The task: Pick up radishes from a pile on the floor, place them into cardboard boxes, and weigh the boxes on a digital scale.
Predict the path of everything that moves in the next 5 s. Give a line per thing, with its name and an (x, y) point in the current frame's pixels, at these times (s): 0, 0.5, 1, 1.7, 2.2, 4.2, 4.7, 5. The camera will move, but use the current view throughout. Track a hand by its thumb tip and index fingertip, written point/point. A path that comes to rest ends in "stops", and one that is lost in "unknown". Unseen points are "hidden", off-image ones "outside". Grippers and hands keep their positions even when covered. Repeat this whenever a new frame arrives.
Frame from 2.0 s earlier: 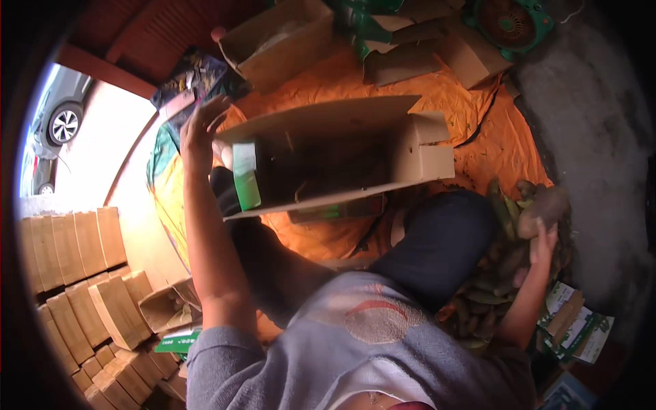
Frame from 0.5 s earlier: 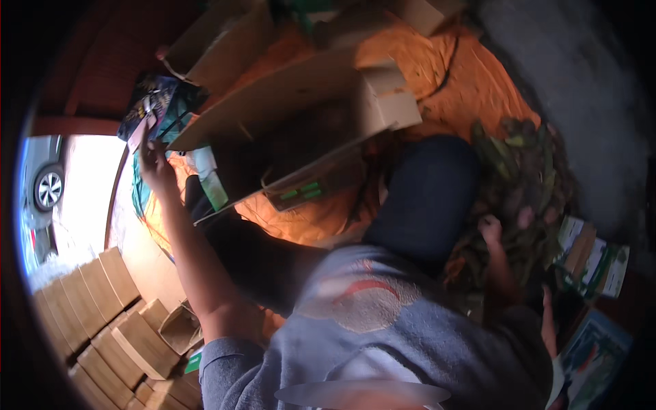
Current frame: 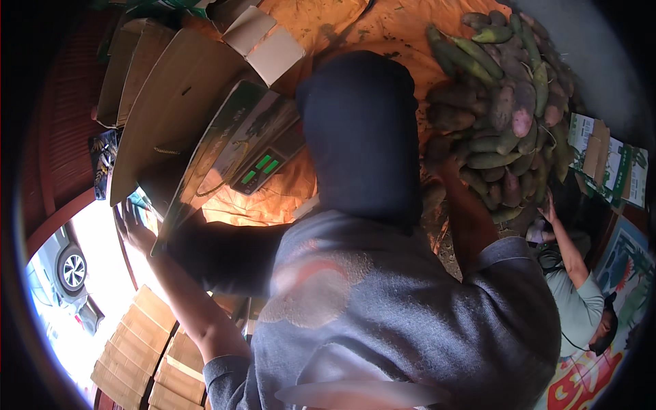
short reddish-brown radish: (439, 152) (464, 149) (468, 69) (243, 112) (250, 111) stops
long green radish: hidden hidden hidden hidden hidden hidden outside (171, 164)
left hand: (130, 205)/(124, 193) (142, 214)/(133, 205) (115, 205)/(107, 194) (120, 186)/(120, 186) (115, 190)/(114, 186) (109, 224)/(106, 206) (108, 191)/(111, 181) (108, 191)/(113, 183)
right hand: (435, 166)/(451, 160) (421, 154)/(438, 148) (463, 87)/(471, 82) (211, 135)/(194, 116) outside (457, 105)/(453, 107) (271, 5)/outside (178, 161)/(160, 141)

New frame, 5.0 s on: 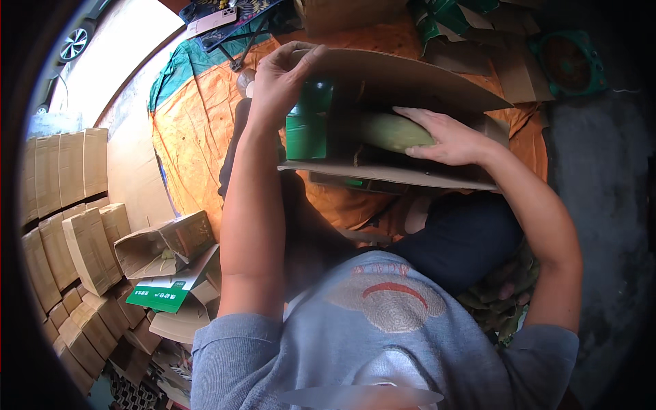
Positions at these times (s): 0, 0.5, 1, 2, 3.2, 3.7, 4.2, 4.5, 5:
long green radish: (395, 133) (366, 151) stops
large purple radish: (515, 282) (515, 282) (515, 282) (522, 279) hidden (428, 260) hidden hidden hidden
green radish with tapered root: hidden hidden hidden hidden hidden (443, 258) (440, 251) (466, 260) (551, 185)
left hand: (322, 51)/(321, 50) (296, 50)/(301, 41) (260, 79)/(253, 60) (220, 95)/(227, 79) (238, 93)/(243, 69) (259, 94)/(264, 76) (248, 99)/(249, 81) (251, 83)/(255, 63) (273, 43)/(303, 41)
right hand: (418, 150)/(407, 108) (541, 220)/(548, 209) (434, 236)/(442, 226) (510, 275)/(521, 285) (453, 258)/(449, 251) (454, 266)/(455, 269) (434, 260)/(438, 262) (473, 261)/(466, 256) (562, 225)/(567, 192)

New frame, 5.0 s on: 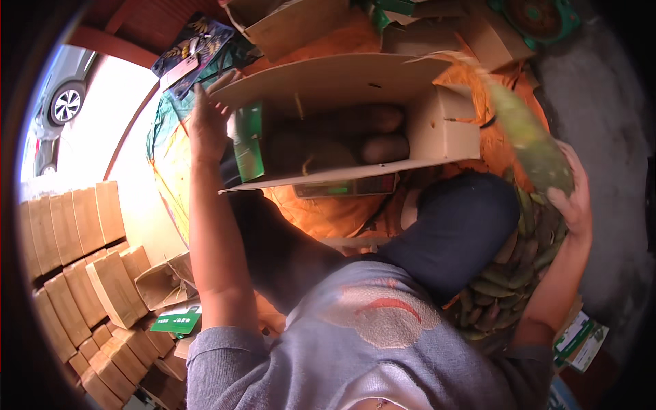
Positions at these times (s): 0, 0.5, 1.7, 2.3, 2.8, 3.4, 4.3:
open cardboard box with green flap: (343, 125) (343, 125) (343, 125) (343, 125) (343, 125) (343, 110) (150, 225)
green radish with tapered root: (528, 138) (349, 135) (349, 135) (349, 135) hidden hidden hidden
left hand: (199, 88)/(228, 76) (227, 99)/(223, 78) (175, 127)/(191, 108) (143, 160)/(140, 148) (108, 96)/(92, 79) (235, 84)/(243, 82) (99, 235)/(100, 232)
right hand: (550, 183)/(550, 140) (388, 122)/(377, 91) (487, 238)/(486, 233) (487, 236)/(488, 228) (568, 176)/(566, 157) (401, 169)/(392, 163) (151, 256)/(152, 258)

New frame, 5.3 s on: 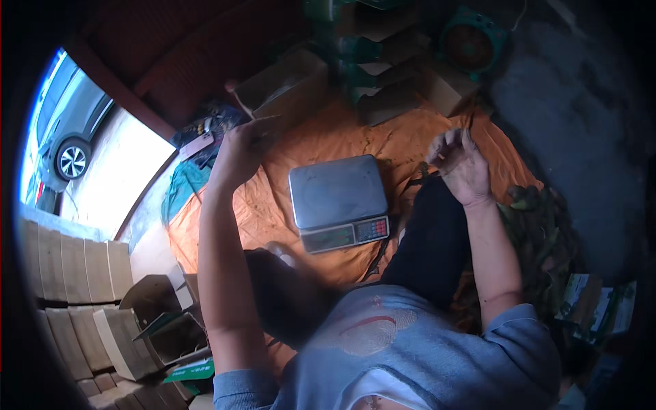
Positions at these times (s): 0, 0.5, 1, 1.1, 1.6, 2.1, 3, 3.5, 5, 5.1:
green and white printed radish box: hidden hidden hidden hidden hidden hidden outside (336, 76) (349, 176) (349, 176)
left hand: (272, 135)/(277, 119) (320, 138)/(321, 124) (320, 135)/(320, 121) (320, 136)/(321, 122) (325, 141)/(326, 126) (328, 133)/(328, 118) (317, 120)/(316, 104) (265, 99)/(216, 74) (306, 200)/(309, 182) (316, 202)/(318, 184)
right hand: (468, 131)/(453, 144) (438, 75)/(422, 93) (384, 71)/(380, 81) (382, 69)/(377, 79) (380, 74)/(377, 76) (373, 70)/(370, 69) outside outside (511, 217)/(510, 211) (496, 246)/(496, 241)

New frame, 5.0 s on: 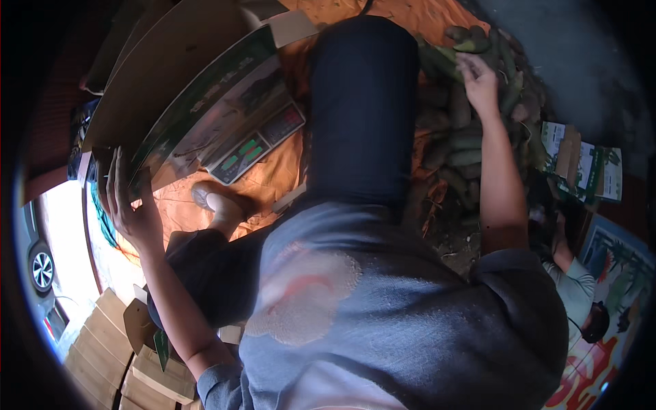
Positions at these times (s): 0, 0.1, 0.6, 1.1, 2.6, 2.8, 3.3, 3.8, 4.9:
green and white printed radish box: (195, 102) (195, 102) (195, 102) (195, 102) (187, 89) (189, 93) (195, 92) (200, 80) (200, 80)
oblong brown radish: (460, 106) (461, 106) (463, 106) (457, 104) (168, 133) (187, 131) hidden hidden hidden
left hand: (139, 170)/(125, 150) (147, 164)/(132, 146) (109, 149)/(95, 132) (95, 155)/(83, 136) (187, 138)/(181, 125) (185, 135)/(179, 128) (178, 141)/(179, 117) (108, 123)/(94, 106) (73, 185)/(69, 181)
right hand: (463, 62)/(458, 53) (450, 101)/(448, 94) (453, 126)/(461, 118) (449, 114)/(469, 113) (188, 134)/(192, 108) (197, 142)/(201, 119) (162, 4)/(145, 7) (482, 115)/(482, 111) (414, 174)/(427, 170)

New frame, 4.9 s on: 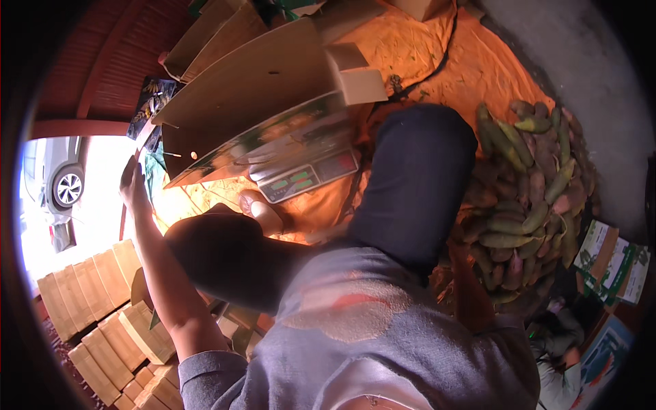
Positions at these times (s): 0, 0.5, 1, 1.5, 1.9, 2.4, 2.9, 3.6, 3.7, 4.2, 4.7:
large purple radish: hidden hidden hidden hidden hidden hidden hidden (428, 198) (443, 201) (514, 65) (243, 139)
long tan-brown radish: hidden outside (162, 126) (195, 130) (260, 130) hidden hidden hidden hidden hidden hidden
left hand: (136, 163)/(133, 156) (175, 134)/(183, 127) (187, 184)/(193, 171) (194, 188)/(204, 169) (201, 187)/(214, 169) (202, 167)/(208, 138) (171, 127)/(179, 114) (163, 155)/(155, 152) (174, 147)/(168, 147) (217, 157)/(222, 134) (247, 199)/(235, 165)
right hand: (450, 242)/(465, 241) (495, 43)/(511, 4) (243, 116)/(226, 72) (274, 126)/(258, 93) (303, 131)/(295, 112) (426, 12)/(427, 14) (482, 223)/(488, 216) (419, 205)/(434, 197) (432, 205)/(436, 202) (528, 111)/(547, 81) (254, 142)/(255, 112)

